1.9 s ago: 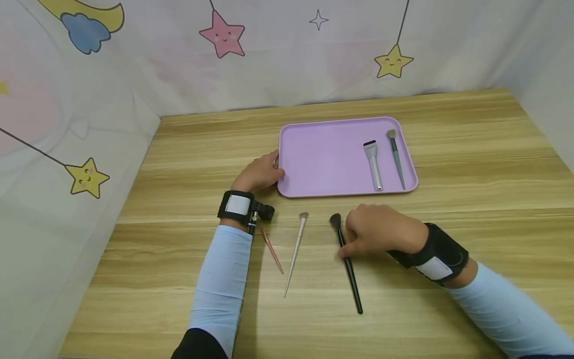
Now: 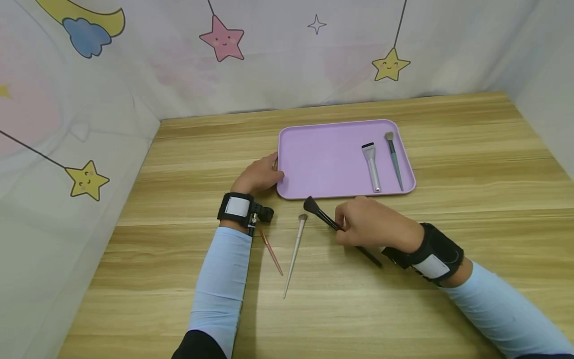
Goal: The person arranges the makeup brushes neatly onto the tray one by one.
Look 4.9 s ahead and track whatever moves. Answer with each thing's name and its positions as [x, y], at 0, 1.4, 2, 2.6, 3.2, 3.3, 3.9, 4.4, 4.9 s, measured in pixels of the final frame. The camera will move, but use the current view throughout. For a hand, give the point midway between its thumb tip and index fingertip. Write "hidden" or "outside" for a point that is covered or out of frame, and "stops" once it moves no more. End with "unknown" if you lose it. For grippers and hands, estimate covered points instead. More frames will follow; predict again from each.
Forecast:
black makeup brush: [343, 232] [340, 211] [340, 207] [342, 204] [345, 199] [346, 197] [346, 192] stops
right hand: [335, 234] [332, 210] [332, 206] [334, 203] [336, 197] [337, 196] [337, 192] [338, 190] [339, 188]

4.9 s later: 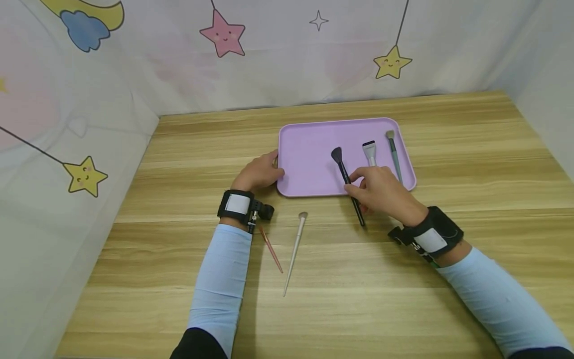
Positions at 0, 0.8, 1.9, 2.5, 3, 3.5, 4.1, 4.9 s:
black makeup brush: [349, 186] [349, 184] [348, 171] [348, 166] [345, 164] stops
right hand: [340, 186] [341, 184] [340, 171] [341, 168] [338, 164] stops

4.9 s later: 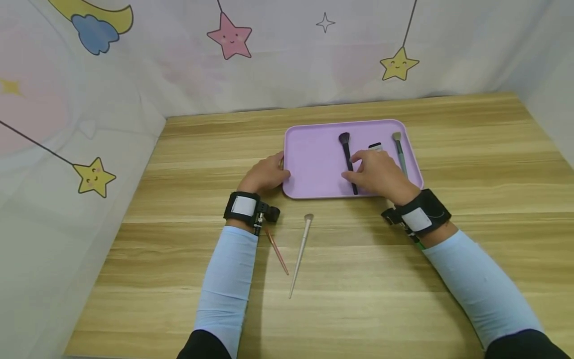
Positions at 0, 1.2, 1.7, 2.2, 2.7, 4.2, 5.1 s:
right hand: [342, 170] [332, 186] [331, 191] [327, 198] [321, 206] [316, 220] [312, 229]

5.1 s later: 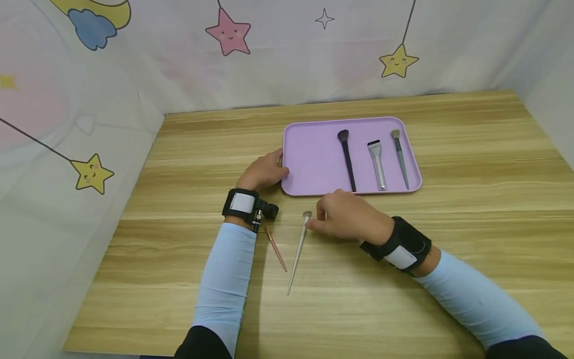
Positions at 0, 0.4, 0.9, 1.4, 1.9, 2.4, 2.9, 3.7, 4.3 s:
slim white makeup brush: [299, 252] [299, 252] [299, 252] [299, 252] [299, 252] [310, 240] [316, 240] [320, 226] [319, 208]
right hand: [310, 227] [308, 230] [305, 235] [302, 239] [297, 241] [307, 238] [307, 236] [308, 221] [307, 198]

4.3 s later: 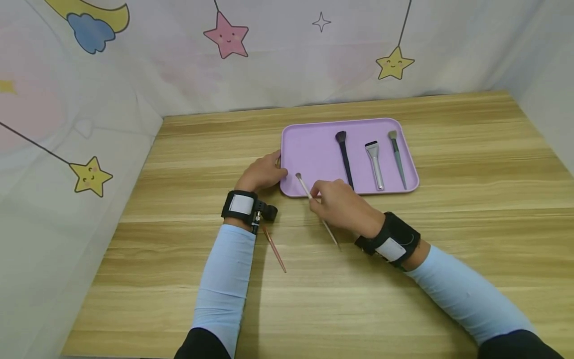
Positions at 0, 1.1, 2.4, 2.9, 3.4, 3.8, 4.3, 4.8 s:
slim white makeup brush: [317, 208] [319, 203] [323, 192] [323, 188] [324, 186] [324, 181] [322, 176] [322, 172]
right hand: [306, 199] [308, 194] [312, 184] [312, 180] [313, 178] [314, 174] [313, 169] [315, 166]

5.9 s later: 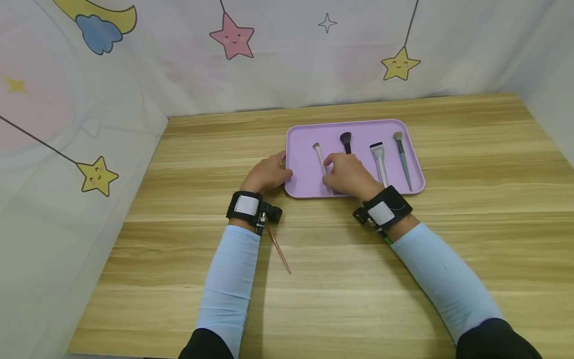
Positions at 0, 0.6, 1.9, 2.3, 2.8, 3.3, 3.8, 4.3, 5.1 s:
thin rose-gold makeup brush: [279, 250] [279, 250] [279, 250] [279, 250] [279, 250] [279, 250] [279, 250] [279, 250] [293, 238]
right hand: [320, 171] [320, 169] [302, 187] [297, 194] [292, 204] [289, 210] [287, 216] [282, 229] [285, 236]

